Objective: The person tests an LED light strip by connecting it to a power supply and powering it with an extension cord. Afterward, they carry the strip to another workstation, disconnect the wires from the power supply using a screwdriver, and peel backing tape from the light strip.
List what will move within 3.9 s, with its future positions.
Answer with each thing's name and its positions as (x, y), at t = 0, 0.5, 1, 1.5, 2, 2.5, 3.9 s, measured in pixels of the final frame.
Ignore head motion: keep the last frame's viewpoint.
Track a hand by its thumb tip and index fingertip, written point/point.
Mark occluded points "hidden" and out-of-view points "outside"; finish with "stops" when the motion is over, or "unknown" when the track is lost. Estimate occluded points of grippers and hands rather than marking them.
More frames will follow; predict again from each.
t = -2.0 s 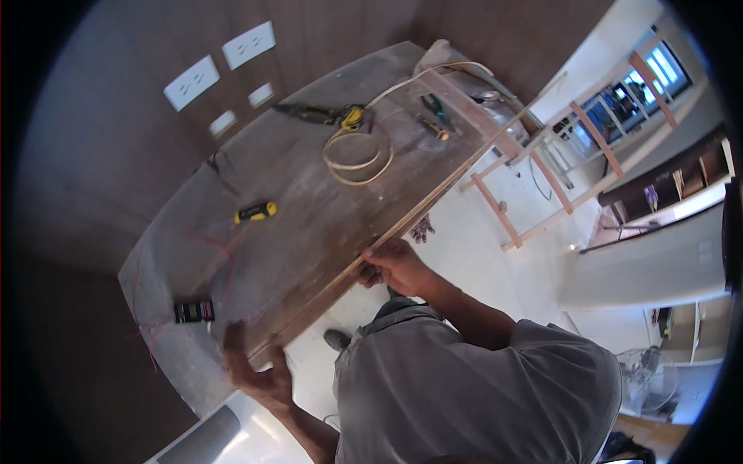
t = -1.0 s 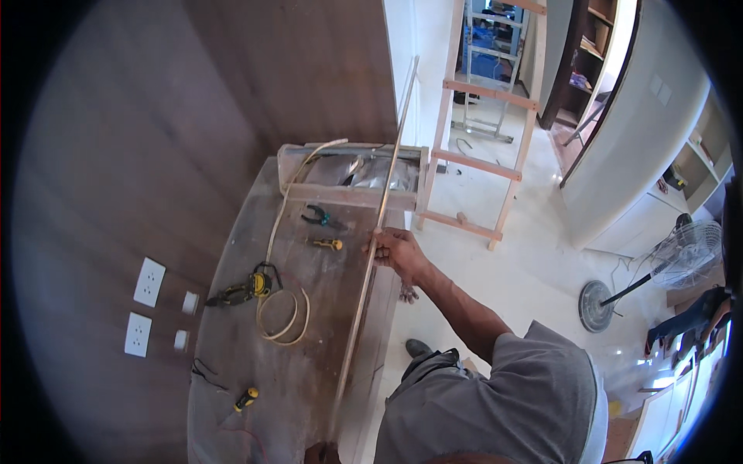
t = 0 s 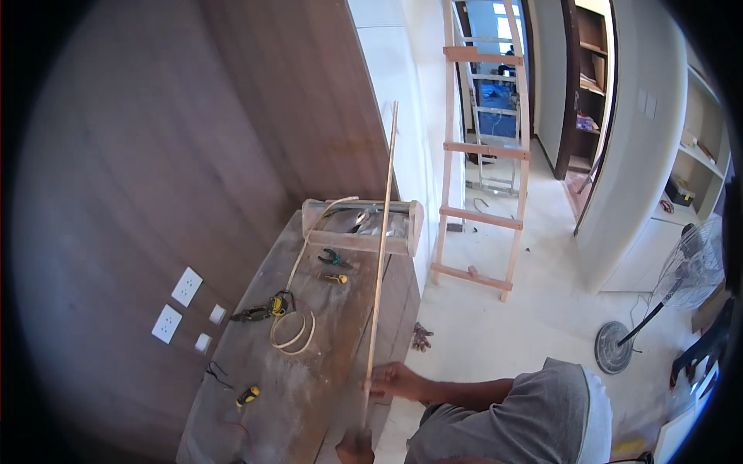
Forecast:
long LED light strip in a channel: (373, 336) (402, 366) (440, 335) (482, 318) (502, 329) (507, 338) (503, 342)
left hand: (364, 433)/(362, 429) outside outside/(407, 460) (435, 439)/(431, 431) (444, 428)/(439, 420) (442, 427)/(447, 425) (451, 429)/(453, 426)
right hand: (367, 376)/(363, 381) (414, 331)/(403, 328) (460, 358)/(450, 354) (509, 336)/(503, 331) (529, 345)/(525, 338) (537, 352)/(532, 347) (536, 353)/(529, 349)

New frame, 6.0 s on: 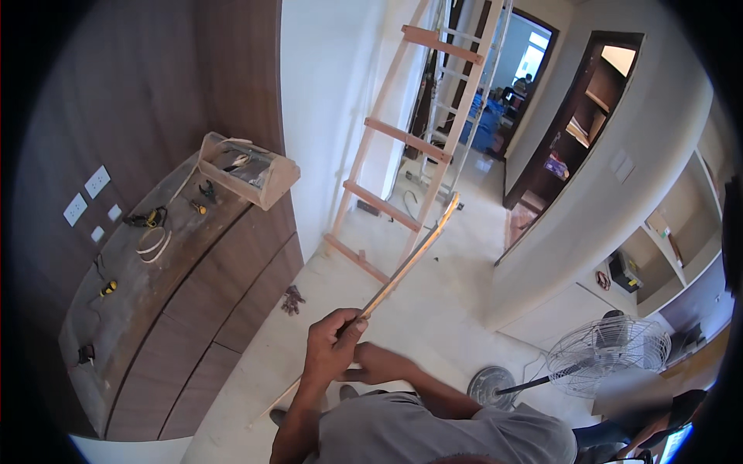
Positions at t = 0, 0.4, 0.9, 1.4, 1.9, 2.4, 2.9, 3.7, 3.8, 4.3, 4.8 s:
long LED light strip in a channel: (354, 324) (327, 324) (220, 355) (217, 379) (220, 376) (237, 371) (259, 356) (285, 356) stops
left hand: (362, 320)/(363, 310) (327, 332)/(329, 323) (211, 354)/(234, 354) (209, 372)/(236, 377) (214, 379)/(241, 384) (237, 374)/(257, 378) (259, 359)/(260, 355) (294, 358)/(289, 356) (297, 357)/(292, 356) (297, 351)/(294, 352) (293, 350)/(295, 352)
right hand: (342, 374)/(340, 363) (654, 424)/(620, 433) (314, 281)/(278, 193) (217, 204)/(210, 202) (213, 210)/(213, 208) (238, 208)/(227, 209) (284, 218)/(259, 194) (322, 259)/(321, 256) (326, 262)/(325, 259) (332, 265)/(331, 255) (330, 263)/(326, 252)

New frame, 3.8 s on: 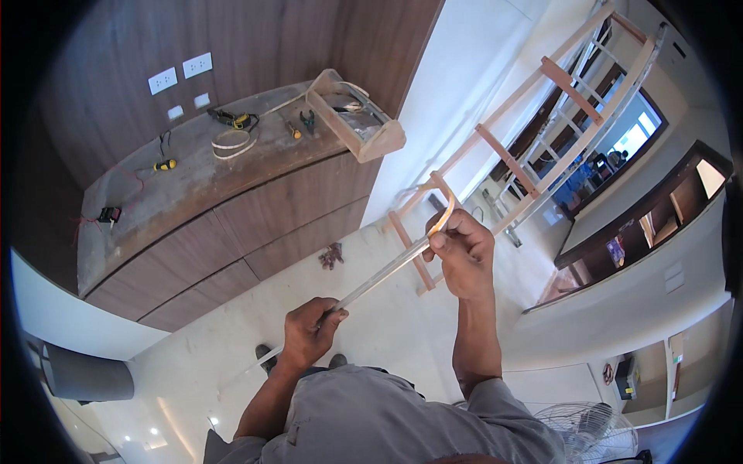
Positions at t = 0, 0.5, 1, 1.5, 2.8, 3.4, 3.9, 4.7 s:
long LED light strip in a channel: (341, 304) (342, 303) (339, 300) (339, 297) (290, 319) (282, 323) (332, 297) (359, 306)
left hand: (342, 309)/(337, 306) (344, 304)/(340, 304) (340, 302)/(339, 304) (340, 298)/(340, 302) (325, 295)/(323, 296) (319, 311)/(312, 311) (275, 329)/(275, 331) (279, 349)/(281, 345)
right hand: (432, 234)/(430, 230) (438, 238)/(440, 230) (437, 236)/(435, 225) (435, 223)/(426, 221) (486, 182)/(484, 174) (514, 200)/(510, 197) (483, 212)/(485, 204) (527, 197)/(521, 185)

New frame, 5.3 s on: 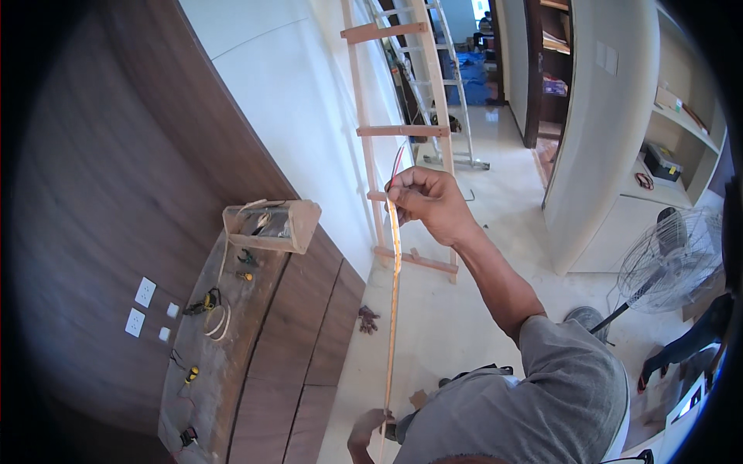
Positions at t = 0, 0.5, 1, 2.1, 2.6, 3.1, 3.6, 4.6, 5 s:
long LED light strip in a channel: (390, 360) (391, 369) (391, 376) (362, 381) (350, 380) hidden hidden (218, 400) (220, 414)
left hand: (381, 413)/(389, 412) (400, 331)/(398, 314) (404, 290)/(403, 292) (364, 298)/(349, 265) (344, 294)/(342, 278) unknown
right hand: (391, 188)/(390, 189) (400, 190)/(398, 190) (407, 188)/(404, 185) outside (525, 359)/(508, 349) (336, 396)/(316, 372) (315, 364)/(295, 340) (264, 321)/(260, 318) (234, 336)/(231, 336)

